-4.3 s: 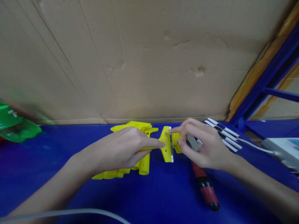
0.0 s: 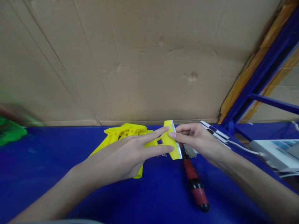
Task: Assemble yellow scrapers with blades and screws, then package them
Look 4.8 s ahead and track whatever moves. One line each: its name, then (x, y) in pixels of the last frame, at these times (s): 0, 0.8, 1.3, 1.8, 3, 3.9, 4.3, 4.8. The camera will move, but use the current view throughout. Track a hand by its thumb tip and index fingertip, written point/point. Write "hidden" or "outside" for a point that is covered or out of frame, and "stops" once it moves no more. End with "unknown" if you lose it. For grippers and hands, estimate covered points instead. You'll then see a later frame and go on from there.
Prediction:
yellow scraper with blade: (156, 142) (158, 142) (133, 168) (128, 178) (141, 185) (131, 184) (132, 179) (134, 177)
red and black screwdriver: (191, 172) (191, 172) (191, 172) (191, 172) (191, 172) (191, 172) (191, 171) (193, 147)
small silver screw: hidden hidden hidden hidden (171, 158) (163, 150) (160, 147) (160, 146)
left hand: (137, 154)/(170, 149) (139, 153)/(168, 152) (152, 148)/(152, 129) (146, 157)/(144, 138) (159, 173)/(160, 149) (154, 165)/(152, 144) (152, 160)/(149, 142) (152, 159)/(148, 142)
right hand: (166, 137)/(170, 140) (165, 143)/(170, 139) (171, 147)/(170, 147) (170, 154)/(166, 156) (173, 155)/(184, 159) (172, 143)/(175, 131) (179, 169)/(190, 163) (190, 151)/(187, 144)

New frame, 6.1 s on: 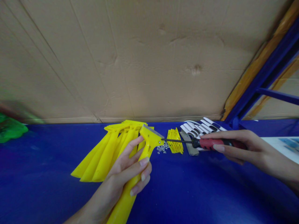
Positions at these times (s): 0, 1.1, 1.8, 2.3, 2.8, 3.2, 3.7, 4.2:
yellow scraper with blade: (135, 174) (135, 174) (138, 181) (141, 180) (145, 182) (145, 182) (142, 181) (141, 181)
red and black screwdriver: (208, 144) (206, 146) (211, 153) (213, 149) (214, 150) (214, 149) (209, 147) (210, 146)
left hand: (151, 158)/(147, 138) (152, 157)/(146, 139) (158, 159)/(149, 141) (160, 160)/(150, 142) (160, 159)/(149, 141) (162, 161)/(150, 142) stops
right hand: (211, 147)/(198, 139) (212, 155)/(206, 137) (217, 155)/(211, 142) (220, 145)/(220, 137) (224, 133)/(217, 144) (230, 132)/(220, 140) (229, 140)/(220, 133) (224, 142)/(220, 138)

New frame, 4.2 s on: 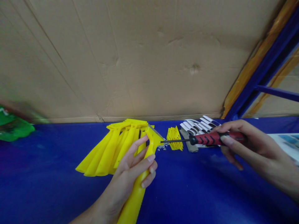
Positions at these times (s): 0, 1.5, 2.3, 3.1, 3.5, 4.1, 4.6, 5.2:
yellow scraper with blade: (141, 174) (141, 172) (141, 175) (142, 173) (138, 171) (134, 170) (130, 174) (132, 177)
red and black screwdriver: (205, 139) (201, 139) (204, 143) (202, 144) (200, 143) (204, 172) (177, 137) (171, 141)
left hand: (160, 155)/(150, 139) (157, 153)/(148, 136) (156, 155)/(150, 138) (159, 153)/(149, 138) (156, 151)/(148, 136) (156, 145)/(145, 129) (148, 147)/(142, 134) (148, 149)/(142, 137)
right hand: (220, 136)/(217, 133) (216, 135)/(215, 134) (219, 132)/(214, 139) (213, 132)/(205, 139) (210, 142)/(201, 139) (203, 181)/(198, 178) (169, 146)/(170, 145) (169, 147)/(168, 148)

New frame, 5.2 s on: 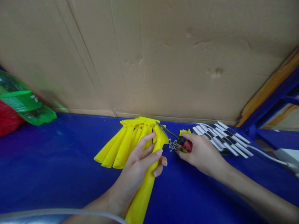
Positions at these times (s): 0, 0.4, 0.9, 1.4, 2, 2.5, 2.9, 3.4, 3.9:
yellow scraper with blade: (149, 173) (148, 174) (150, 172) (170, 177) (167, 180) (170, 183) (169, 182) (166, 180) (151, 172)
red and black screwdriver: (185, 143) (183, 144) (198, 148) (224, 144) (213, 144) (210, 140) (210, 141) (205, 142) (228, 153)
small silver screw: hidden hidden hidden hidden hidden hidden hidden (194, 163) (172, 151)
small silver screw: hidden hidden hidden (194, 150) (188, 151) (187, 151) (186, 151) (186, 151) (168, 137)
left hand: (167, 149)/(157, 136) (166, 148)/(155, 135) (170, 151)/(159, 136) (191, 165)/(177, 147) (187, 167)/(183, 149) (190, 175)/(189, 154) (190, 174)/(188, 152) (184, 169)/(182, 149) (174, 154)/(162, 138)
right hand: (182, 149)/(181, 150) (183, 152)/(182, 153) (186, 159)/(184, 156) (192, 150)/(195, 151) (183, 153)/(189, 150) (189, 158)/(189, 140) (188, 159)/(189, 144) (185, 154)/(186, 139) (226, 162)/(219, 148)

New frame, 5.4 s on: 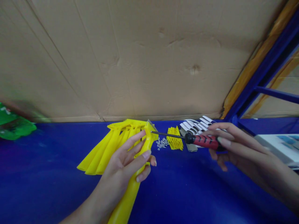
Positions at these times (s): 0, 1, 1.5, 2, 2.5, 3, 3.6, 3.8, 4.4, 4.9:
yellow scraper with blade: (136, 172) (140, 175) (137, 175) (136, 178) (135, 174) (140, 178) (134, 179) (136, 179) (136, 178) (139, 175)
red and black screwdriver: (201, 140) (204, 134) (201, 134) (201, 136) (202, 136) (206, 141) (200, 139) (201, 141) stops
left hand: (156, 152)/(148, 131) (160, 154)/(153, 134) (154, 153)/(149, 133) (156, 153)/(149, 134) (155, 154)/(148, 134) (157, 158)/(153, 139) (154, 155)/(149, 136) (155, 156)/(150, 137) (155, 155)/(148, 137) (156, 155)/(149, 134)
right hand: (215, 133)/(209, 130) (224, 131)/(219, 128) (217, 139)/(213, 127) (223, 138)/(214, 125) (226, 133)/(220, 126) (231, 126)/(218, 125) (223, 137)/(216, 131) (226, 130)/(211, 130) (218, 138)/(210, 135) (221, 132)/(211, 137)

